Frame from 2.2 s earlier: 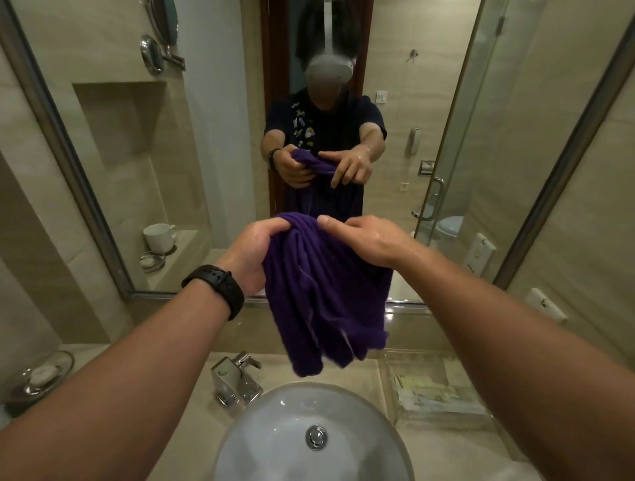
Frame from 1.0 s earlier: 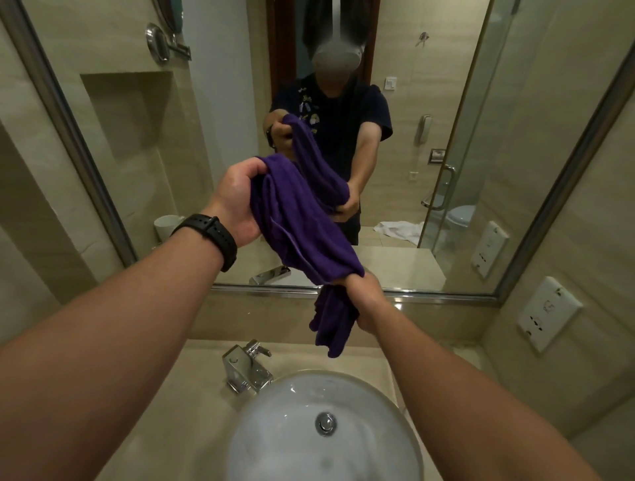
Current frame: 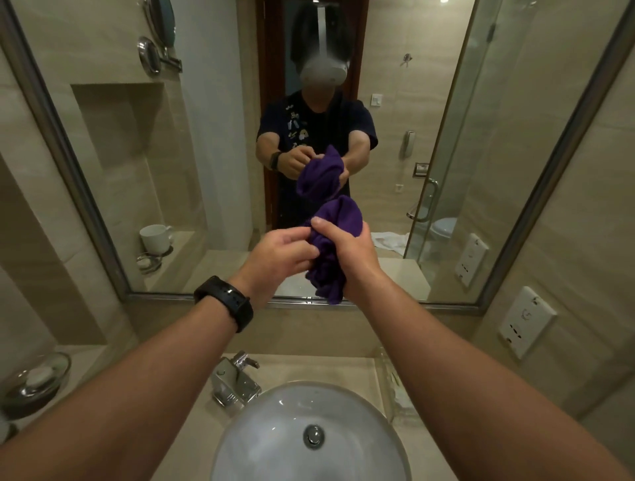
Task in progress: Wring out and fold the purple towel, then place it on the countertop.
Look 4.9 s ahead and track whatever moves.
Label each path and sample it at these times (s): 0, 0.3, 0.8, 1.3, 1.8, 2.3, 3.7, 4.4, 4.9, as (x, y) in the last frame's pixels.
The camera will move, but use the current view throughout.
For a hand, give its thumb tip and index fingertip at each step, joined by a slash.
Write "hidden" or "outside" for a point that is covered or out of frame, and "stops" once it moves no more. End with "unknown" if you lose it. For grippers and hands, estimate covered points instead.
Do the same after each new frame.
purple towel: (331, 246) (296, 279) (311, 281) (317, 298) (313, 327) (301, 326) (303, 339) (300, 334) (300, 340)
left hand: (320, 250)/(329, 241) (287, 233)/(311, 272) (305, 262)/(314, 268) (316, 257)/(318, 267) (294, 290)/(305, 311) (291, 292)/(322, 303) (302, 300)/(320, 306) (295, 294)/(320, 307) (291, 312)/(304, 323)
right hand: (308, 218)/(334, 214) (300, 298)/(298, 248) (313, 254)/(324, 243) (325, 260)/(308, 277) (320, 307)/(309, 315) (311, 286)/(320, 271) (303, 281)/(306, 315) (306, 286)/(297, 277) (307, 296)/(306, 318)

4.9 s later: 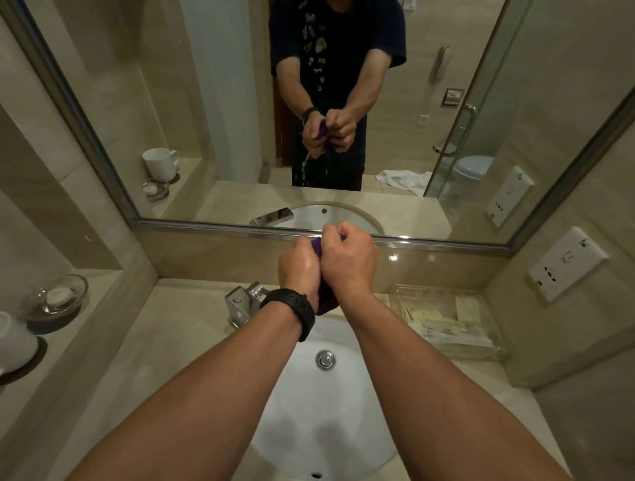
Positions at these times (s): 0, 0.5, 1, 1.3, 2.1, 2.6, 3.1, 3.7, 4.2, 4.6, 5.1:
purple towel: (322, 273) (337, 267) (345, 239) (337, 227) (326, 214) (256, 202) (167, 239) (168, 353) (155, 420) (46, 413) outside
left hand: (312, 243)/(327, 256) (324, 251)/(335, 260) (323, 174)/(339, 164) (272, 143)/(282, 132) (208, 86)/(192, 33) (121, 82)/(106, 48) (83, 226)/(73, 199) (57, 239)/(42, 207) (6, 321)/outside outside outside
right hand: (332, 226)/(331, 249) (357, 217)/(342, 235) (364, 229)/(369, 227) (388, 243)/(389, 215) (323, 149)/(331, 156) (268, 66)/(266, 93) (104, 102)/(131, 127) (131, 311)/(145, 306) (22, 279)/(16, 298) outside (2, 309)/(8, 265)

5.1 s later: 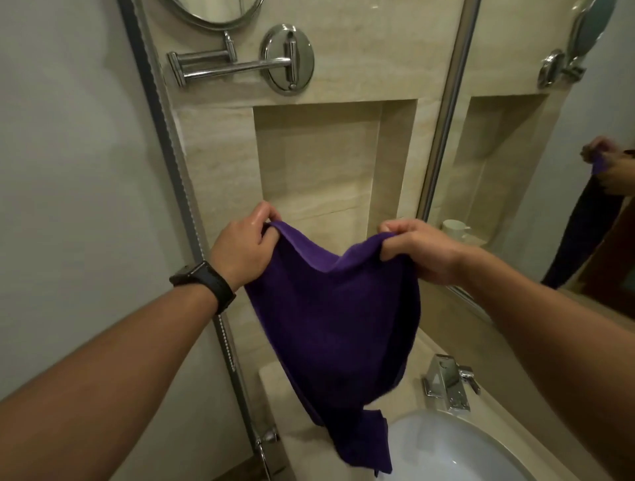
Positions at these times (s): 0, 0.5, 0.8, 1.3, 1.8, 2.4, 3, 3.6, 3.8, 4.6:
purple towel: (335, 332) (336, 374) (339, 401) (323, 218) (337, 320) outside outside (335, 463) (333, 446) (334, 437)
left hand: (277, 223)/(280, 223) (276, 351)/(268, 335) (270, 388)/(273, 375) (238, 149)/(236, 138) (263, 265)/(250, 266) outside outside (276, 418)/(278, 425) (280, 398)/(282, 403) (295, 381)/(300, 380)
right hand: (376, 262)/(393, 247) (398, 349)/(399, 342) (404, 381)/(403, 366) (399, 157)/(382, 152) (408, 258)/(411, 260) outside outside (404, 395)/(403, 410) (396, 378)/(396, 390) (368, 366)/(363, 370)

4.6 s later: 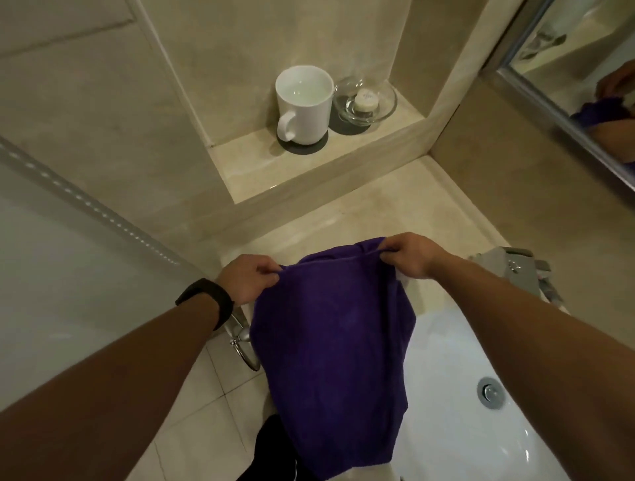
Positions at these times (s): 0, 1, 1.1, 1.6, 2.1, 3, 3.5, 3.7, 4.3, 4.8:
purple towel: (332, 352) (338, 343) (339, 343) (333, 339) (333, 337) (333, 333) (333, 334) (334, 333) (331, 329) (329, 329)
left hand: (274, 278)/(281, 278) (280, 272)/(289, 268) (284, 277)/(296, 276) (262, 267)/(269, 256) (252, 259)/(258, 256) (255, 247)/(255, 241) (261, 242)/(251, 247) (265, 250)/(252, 244) (261, 257)/(236, 253) (300, 320)/(294, 290)
right hand: (385, 256)/(377, 260) (399, 246)/(389, 246) (401, 247)/(391, 248) (392, 242)/(382, 243) (398, 239)/(389, 241) (393, 239)/(392, 235) (395, 236)/(387, 238) (393, 234)/(388, 234) (377, 237)/(377, 217) (372, 294)/(367, 271)

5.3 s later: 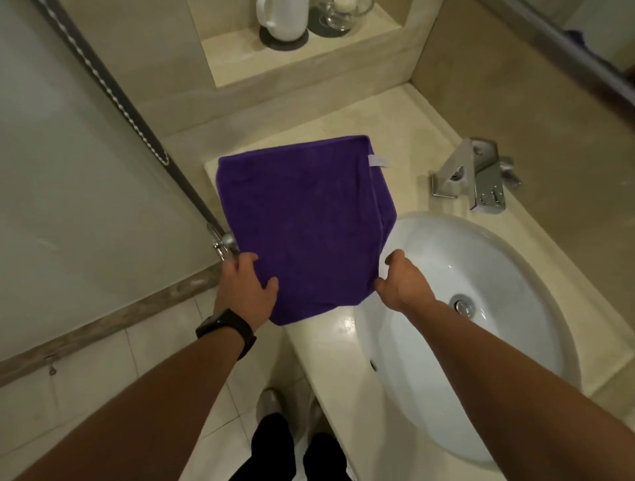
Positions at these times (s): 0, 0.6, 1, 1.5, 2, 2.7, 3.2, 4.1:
purple towel: (303, 226) (308, 229) (317, 236) (316, 209) (315, 221) (310, 233) (311, 237) (313, 228)
left hand: (275, 277)/(255, 256) (280, 294)/(272, 298) (229, 317)/(220, 296) (203, 265)/(210, 251) (226, 293)/(233, 279) (234, 320)/(238, 310) (248, 289)/(246, 283) (274, 161)/(275, 151)
right hand: (377, 279)/(389, 262) (383, 280)/(385, 284) (423, 267)/(413, 269) (453, 231)/(446, 233) (443, 248)/(433, 255) (437, 260)/(435, 275) (411, 265)/(417, 271) (371, 152)/(365, 144)

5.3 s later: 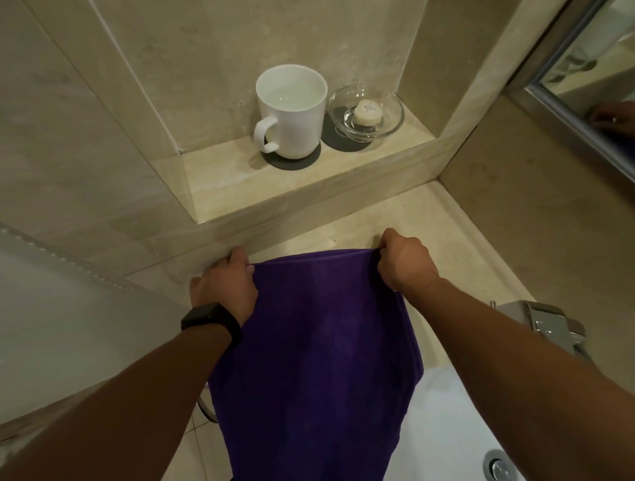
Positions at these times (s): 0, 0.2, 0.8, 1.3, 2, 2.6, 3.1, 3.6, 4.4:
purple towel: (316, 365) (315, 363) (316, 357) (317, 354) (316, 351) (315, 360) (313, 362) (319, 362) (316, 386)
left hand: (244, 263)/(243, 270) (243, 263)/(242, 272) (320, 262)/(316, 246) (323, 252)/(317, 252) (301, 253)/(299, 255) (279, 267)/(281, 256) (228, 278)/(229, 273) (236, 273)/(229, 266) (284, 396)/(260, 337)
right hand: (389, 253)/(387, 248) (387, 248)/(388, 245) (371, 247)/(373, 243) (383, 242)/(386, 242) (382, 242)/(385, 242) (365, 256)/(360, 244) (374, 266)/(373, 254) (369, 277)/(375, 257) (384, 392)/(385, 363)

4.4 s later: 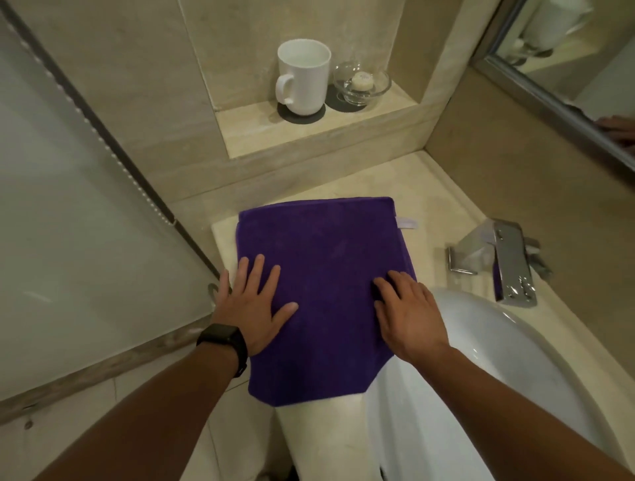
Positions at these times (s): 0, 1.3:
left hand: (296, 300)/(275, 263) (251, 385)/(254, 378)
right hand: (378, 301)/(379, 286) (387, 361)/(387, 356)

